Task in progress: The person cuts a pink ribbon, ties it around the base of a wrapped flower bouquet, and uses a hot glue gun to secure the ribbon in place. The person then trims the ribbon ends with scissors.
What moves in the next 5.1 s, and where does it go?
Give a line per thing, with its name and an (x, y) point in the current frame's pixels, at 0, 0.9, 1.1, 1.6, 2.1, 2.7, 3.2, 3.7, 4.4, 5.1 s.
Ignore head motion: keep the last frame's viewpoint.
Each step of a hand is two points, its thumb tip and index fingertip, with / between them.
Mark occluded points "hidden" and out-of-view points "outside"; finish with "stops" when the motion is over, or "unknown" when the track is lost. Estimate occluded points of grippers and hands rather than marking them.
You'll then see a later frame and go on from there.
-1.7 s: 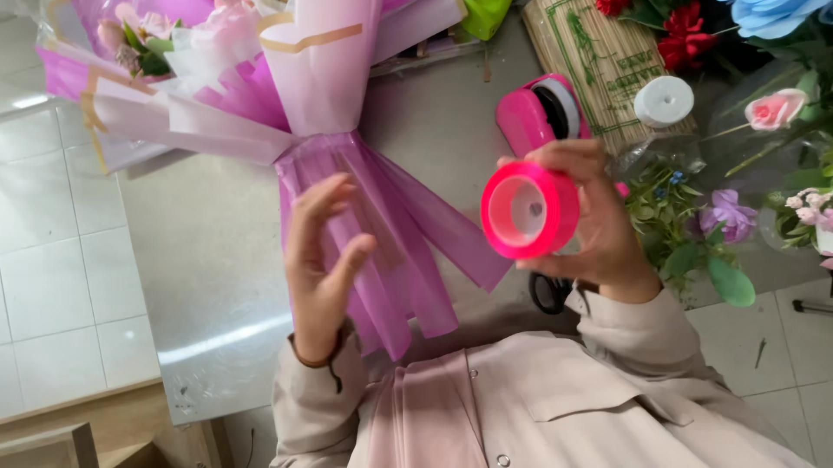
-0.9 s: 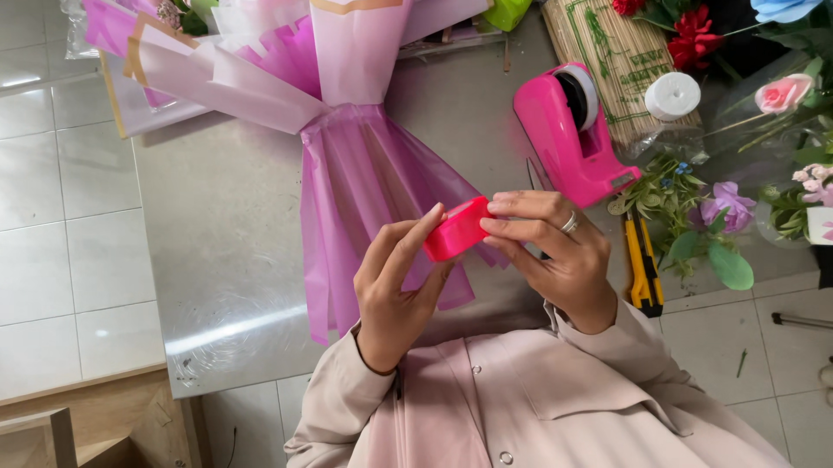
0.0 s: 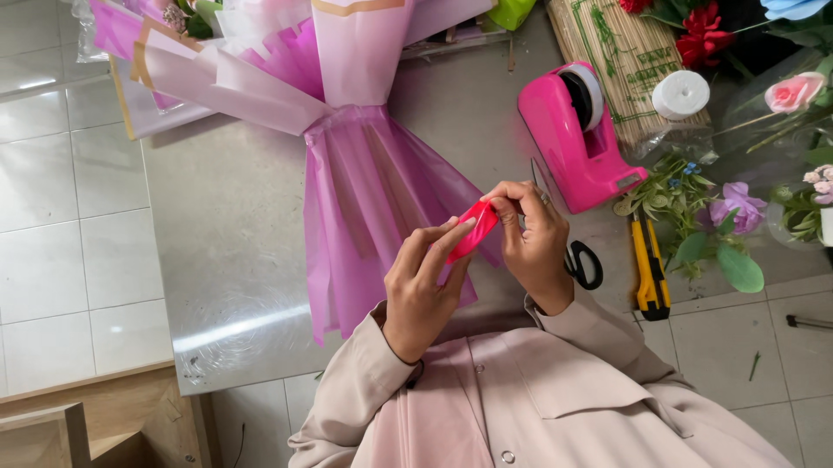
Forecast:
pink ribbon with its roll: (472, 230) (471, 195) (480, 170) (524, 164) (519, 168) (502, 182) (496, 192) (496, 192) (499, 192) (501, 182)
black-handled scissors: (568, 241) (568, 241) (568, 241) (564, 244) (562, 246) (618, 287) (563, 308) (548, 300) (548, 299) (576, 258)
left hand: (468, 245)/(474, 222) (468, 213)/(445, 204) (475, 172)/(456, 155) (509, 187)/(507, 187) (498, 187)/(494, 170) (506, 211)/(495, 210) (510, 241)/(497, 231) (518, 249)/(505, 234) (519, 245)/(507, 233) (489, 225)/(479, 226)
right hand: (496, 193)/(490, 198) (569, 153)/(564, 152) (558, 160)/(553, 160) (534, 193)/(530, 177) (568, 276)/(575, 243) (587, 337)/(600, 291) (543, 342)/(547, 294) (538, 322)/(537, 298) (541, 314)/(537, 297) (569, 282)/(586, 266)

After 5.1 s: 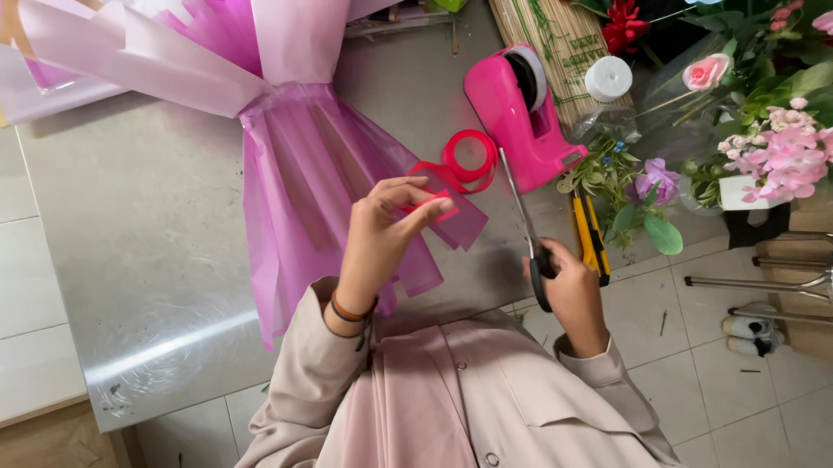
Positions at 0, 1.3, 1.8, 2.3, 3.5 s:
pink ribbon with its roll: (462, 162) (440, 261) (450, 246) (431, 240) (444, 122)
small pink ribbon offcut: hidden (426, 195) (574, 203) (603, 235) hidden
left hand: (453, 207)/(442, 209) (376, 352)/(397, 355) (337, 330)/(364, 335) (357, 353)/(388, 358) (228, 138)/(244, 130)
right hand: (524, 261)/(538, 244) (430, 199)/(426, 186) (581, 201)/(587, 201) (460, 302)/(436, 237) (422, 89)/(437, 102)

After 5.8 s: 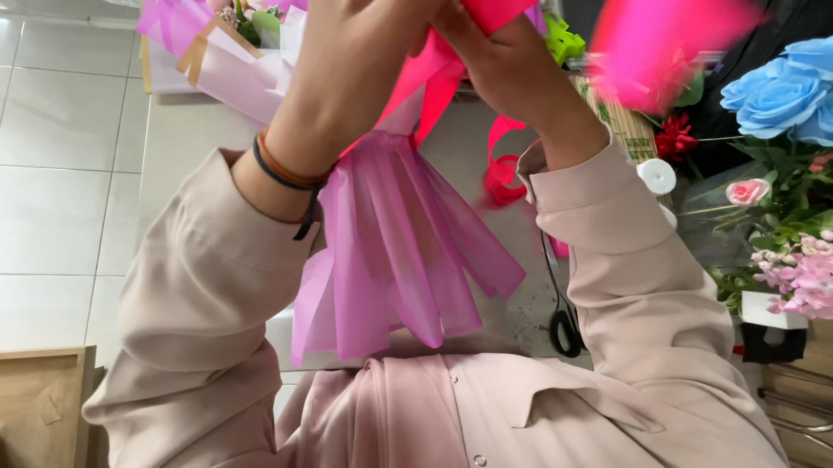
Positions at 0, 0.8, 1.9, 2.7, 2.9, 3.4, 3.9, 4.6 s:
pink ribbon with its roll: (449, 78) (469, 123) (361, 190) (300, 213) stops
green hot glue gun: (560, 39) (560, 39) (554, 56) (599, 48) (583, 62) (562, 60) (541, 76) (552, 102)
right hand: (438, 14)/(461, 58) (472, 108)/(456, 98) (537, 59)/(542, 65) (613, 55)/(581, 69) (602, 71)/(565, 93) (590, 61)/(550, 83) (544, 87)/(549, 63) (584, 125)/(588, 120)

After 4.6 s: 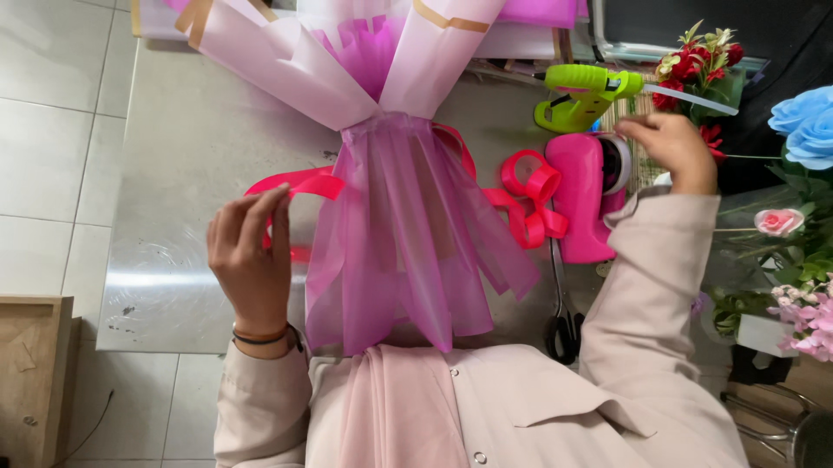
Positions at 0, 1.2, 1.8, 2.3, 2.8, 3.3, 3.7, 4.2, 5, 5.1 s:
pink ribbon with its roll: (302, 185) (558, 256) (504, 174) (572, 269) (577, 259) (559, 271) (569, 309) (537, 218) (602, 216) (609, 213)
left hand: (283, 199)/(286, 191) (529, 244)/(531, 177) (347, 182)/(361, 169) (598, 318)/(645, 302) (593, 290)/(616, 249) (576, 290)/(598, 266) (526, 243)/(557, 205) (580, 260)/(576, 256) (544, 293)/(540, 277) (544, 295)/(538, 271)
right hand: (612, 124)/(616, 118) (657, 243)/(629, 248) (630, 258)/(643, 211) (616, 298)/(583, 290) (576, 303)/(564, 282) (577, 317)/(568, 299) (630, 436)/(632, 416) (568, 240)/(568, 233) (660, 195)/(659, 191) (648, 199)/(645, 196)

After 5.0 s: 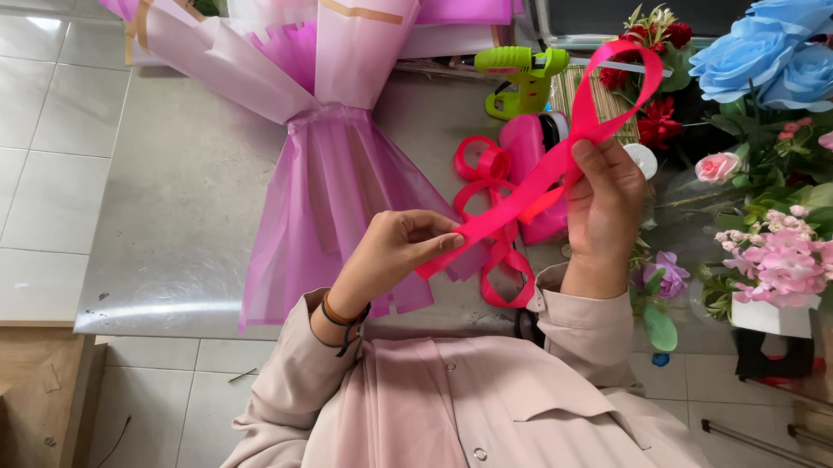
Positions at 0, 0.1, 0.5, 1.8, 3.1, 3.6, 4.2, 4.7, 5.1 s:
pink ribbon with its roll: (540, 182) (545, 178) (464, 183) (374, 157) (472, 171) (402, 195) (461, 188) (467, 187) (456, 181)
left hand: (461, 243)/(463, 233) (459, 244)/(459, 226) (460, 200)/(452, 199) (298, 129)/(307, 114) (441, 192)/(440, 181) (345, 121)/(346, 118) (443, 186)/(429, 191) (443, 195)/(442, 190) (440, 187)/(437, 187)
right hand: (580, 147)/(581, 144) (567, 152)/(566, 150) (468, 187)/(469, 184) (451, 230)/(423, 219) (471, 175)/(472, 171) (449, 263)/(446, 263) (454, 196)/(453, 198) (468, 197)/(471, 188) (452, 188)/(454, 194)

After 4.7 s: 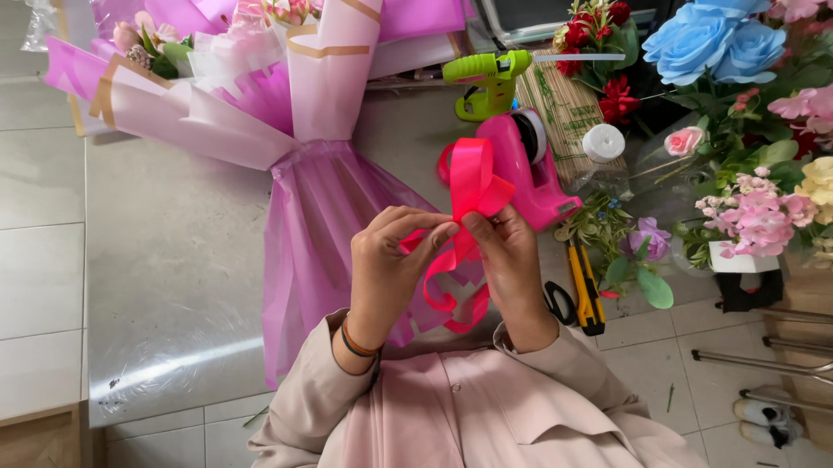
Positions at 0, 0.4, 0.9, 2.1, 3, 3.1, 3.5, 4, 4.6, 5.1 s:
pink ribbon with its roll: (469, 211) (460, 209) (456, 208) (447, 193) (448, 190) (456, 192) (417, 167) (442, 183) (455, 185) (511, 156)
left hand: (453, 227)/(450, 221) (448, 219)/(445, 219) (444, 220)/(441, 215) (438, 202)/(430, 196) (439, 201)/(437, 196) (434, 199)/(435, 196) (380, 167)/(378, 163) (430, 189)/(429, 182) (444, 193)/(438, 190) (370, 183)/(404, 200)
right hand: (468, 216)/(468, 207) (456, 215)/(458, 219) (457, 221)/(464, 222) (450, 211)/(449, 212) (481, 192)/(473, 196) (498, 171)/(479, 171) (595, 138)/(583, 111) (441, 196)/(439, 180) (456, 187)/(458, 193) (529, 160)/(525, 153)

